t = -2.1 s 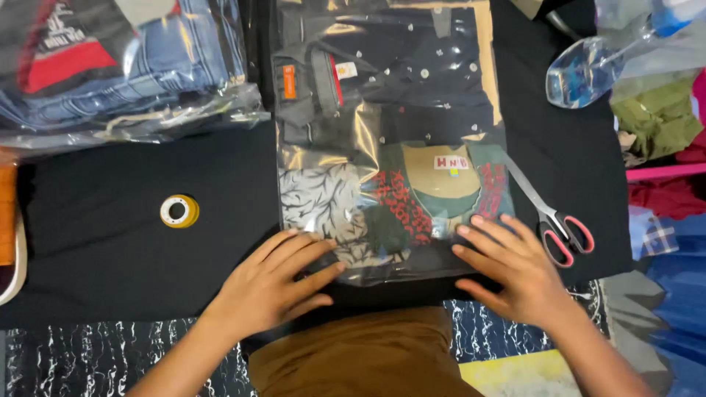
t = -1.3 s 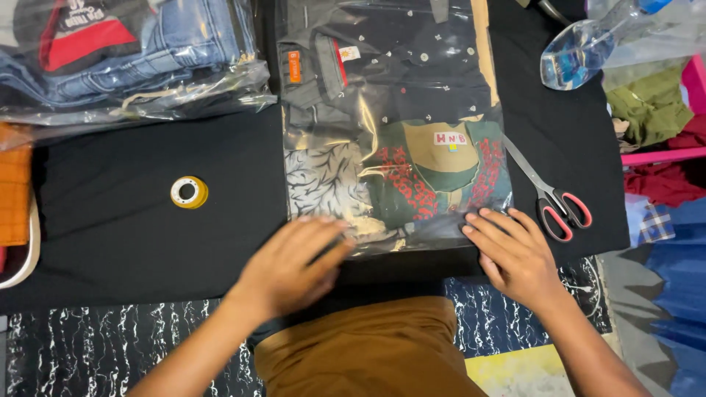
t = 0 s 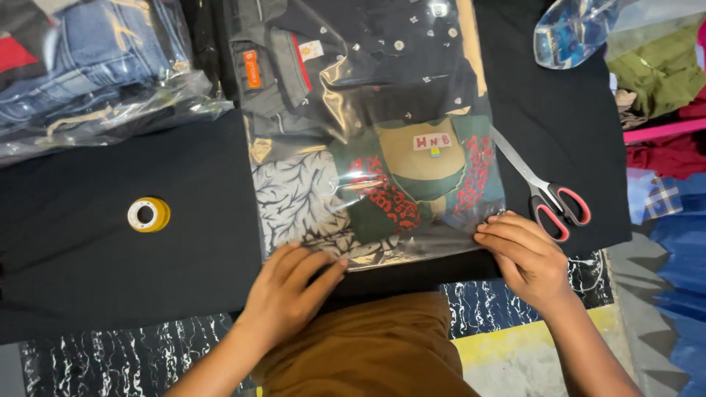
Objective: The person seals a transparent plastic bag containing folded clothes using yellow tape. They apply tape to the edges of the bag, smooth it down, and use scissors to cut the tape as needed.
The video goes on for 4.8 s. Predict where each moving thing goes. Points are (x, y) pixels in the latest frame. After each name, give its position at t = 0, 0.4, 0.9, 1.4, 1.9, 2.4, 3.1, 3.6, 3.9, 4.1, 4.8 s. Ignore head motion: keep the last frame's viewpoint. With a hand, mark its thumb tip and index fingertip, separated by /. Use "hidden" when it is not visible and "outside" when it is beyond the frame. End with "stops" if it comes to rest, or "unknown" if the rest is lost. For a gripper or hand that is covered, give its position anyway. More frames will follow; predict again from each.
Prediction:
clear plastic bag of folded shirts: (364, 105) (363, 109) (360, 110) (364, 112) (366, 117) (368, 117) (366, 119) (365, 115) (363, 119) (362, 120) (367, 120)
left hand: (336, 277)/(345, 256) (295, 283)/(300, 260) (273, 279)/(280, 265) (275, 262)/(275, 259) (275, 255)/(276, 250) (278, 254)/(268, 261) (275, 282)/(286, 256) (270, 264)/(274, 257) (263, 259)/(260, 260) (262, 259)/(255, 264) (271, 257)/(252, 281)
right hand: (492, 246)/(480, 238) (493, 247)/(484, 243) (494, 241)/(486, 238) (505, 227)/(498, 220) (498, 229)/(497, 219) (497, 239)/(487, 227) (505, 242)/(490, 229) (496, 240)/(488, 232) (494, 238)/(495, 235) (491, 236)/(496, 241) (494, 233)/(508, 241)

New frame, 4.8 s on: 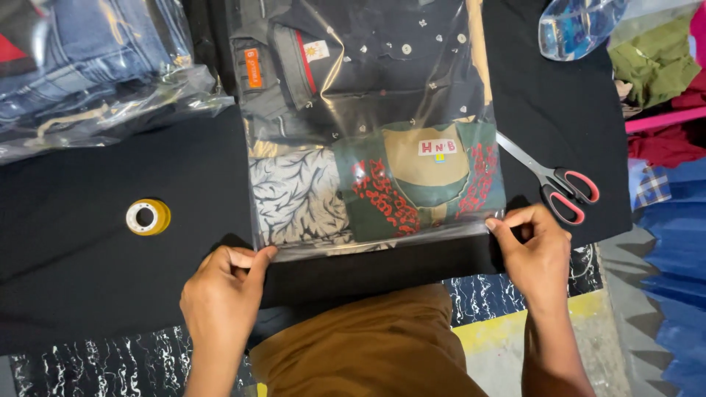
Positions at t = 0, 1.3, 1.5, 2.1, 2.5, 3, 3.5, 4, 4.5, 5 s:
left hand: (267, 251)/(247, 276) (246, 268)/(263, 257) (252, 271)/(268, 253) (254, 281)/(267, 260) (251, 282)/(265, 259) (268, 268)/(263, 263) (273, 261)/(268, 259) (269, 258)/(265, 255) (251, 257)/(253, 251) (246, 256)/(242, 259)
right hand: (493, 223)/(508, 232) (498, 223)/(497, 220) (495, 223)/(494, 223) (499, 228)/(498, 228) (499, 229)/(495, 225) (497, 224)/(497, 218) (502, 228)/(490, 226) (510, 236)/(494, 221) (509, 237)/(494, 217) (508, 237)/(494, 214)

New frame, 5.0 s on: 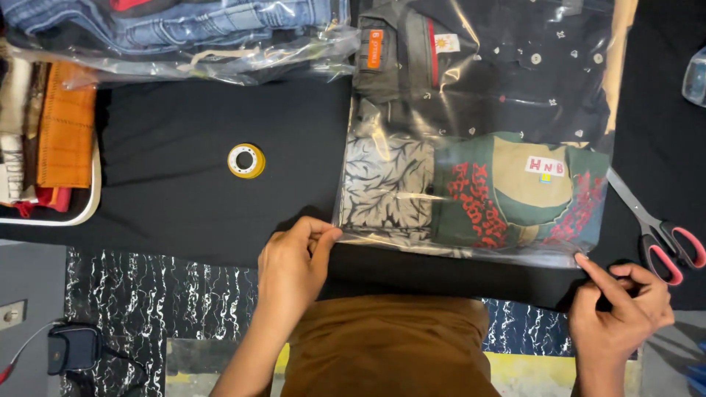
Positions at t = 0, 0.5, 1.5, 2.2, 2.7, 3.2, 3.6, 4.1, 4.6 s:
clear plastic bag of folded shirts: (480, 115) (476, 116) (479, 118) (484, 92) (480, 87) (496, 96) (505, 90) (543, 111) (543, 111)
yellow tape roll: (246, 161) (246, 161) (246, 161) (246, 145) (284, 163) (463, 219) (473, 229) (451, 263) (457, 276)
left hand: (332, 233)/(327, 236) (329, 246)/(342, 233) (336, 239)/(348, 224) (340, 223)/(333, 217) (340, 219)/(338, 217) (353, 242)/(347, 224) (361, 237)/(365, 227) (481, 346)/(471, 236) (469, 350)/(469, 266)
right hand: (592, 288)/(585, 260) (590, 285)/(582, 258) (617, 292)/(625, 277) (272, 174)/(254, 156) (288, 193)/(284, 168) (465, 268)/(470, 239) (475, 273)/(487, 246) (456, 293)/(454, 278) (471, 322)/(446, 288)

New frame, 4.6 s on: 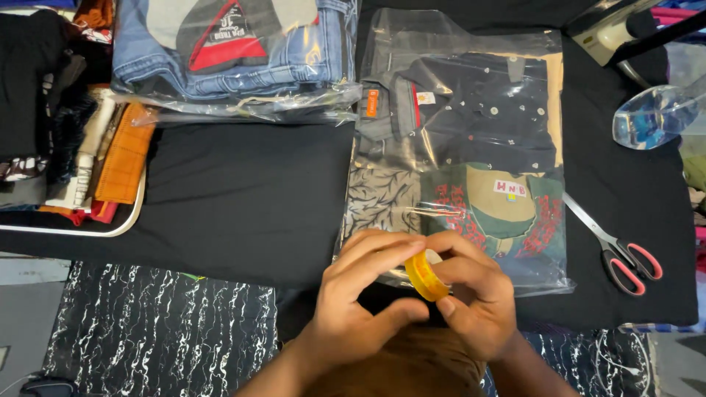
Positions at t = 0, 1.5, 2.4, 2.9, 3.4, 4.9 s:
yellow tape roll: (427, 275) (399, 257) (402, 247) stops
left hand: (431, 311)/(424, 248) (393, 265)/(396, 238) (393, 256)/(401, 227) (404, 254)/(406, 222) (381, 240)/(398, 224) (402, 252)/(408, 231)
right hand: (437, 303)/(419, 286) (420, 280)/(404, 256) (418, 274)/(406, 255) (416, 273)/(405, 255) (414, 273)/(409, 247) (416, 274)/(405, 266)

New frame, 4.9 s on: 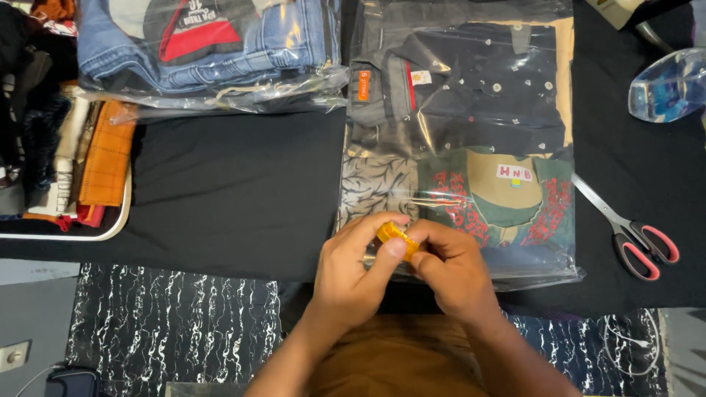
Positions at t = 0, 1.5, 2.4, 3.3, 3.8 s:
yellow tape roll: (398, 240) (397, 236) (383, 227) (376, 220) (377, 225)
left hand: (397, 245)/(403, 221) (379, 225)/(402, 227) (376, 224)/(390, 213) (390, 225)/(374, 203) (373, 221)/(377, 209)
right hand: (416, 262)/(403, 256) (408, 254)/(399, 251) (407, 245)/(413, 228) (399, 238)/(404, 231) (391, 247)/(402, 240)

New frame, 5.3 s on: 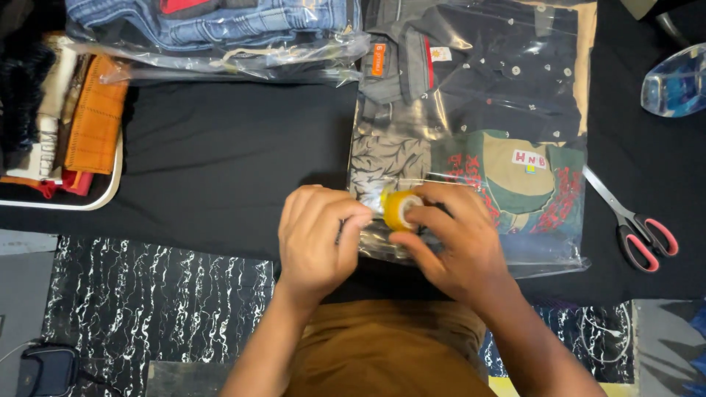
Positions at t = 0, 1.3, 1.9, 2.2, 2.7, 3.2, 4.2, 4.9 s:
clear plastic bag of folded shirts: (472, 115) (472, 115) (479, 130) (475, 134) (480, 136) (481, 139) stops
yellow tape roll: (402, 211) (314, 195) stops
left hand: (371, 213)/(369, 211) (354, 274)/(332, 241) (378, 256)/(385, 250) (373, 247)/(374, 246) (368, 240)/(358, 242) (364, 241)/(344, 261) (351, 247)/(355, 233) (367, 252)/(360, 256)
right hand: (392, 234)/(408, 220) (411, 252)/(406, 216) (545, 280)/(546, 274) (552, 278)/(559, 261) (589, 281)/(598, 283) (599, 272)/(607, 278) (609, 266)/(622, 268) (604, 267)/(614, 264)

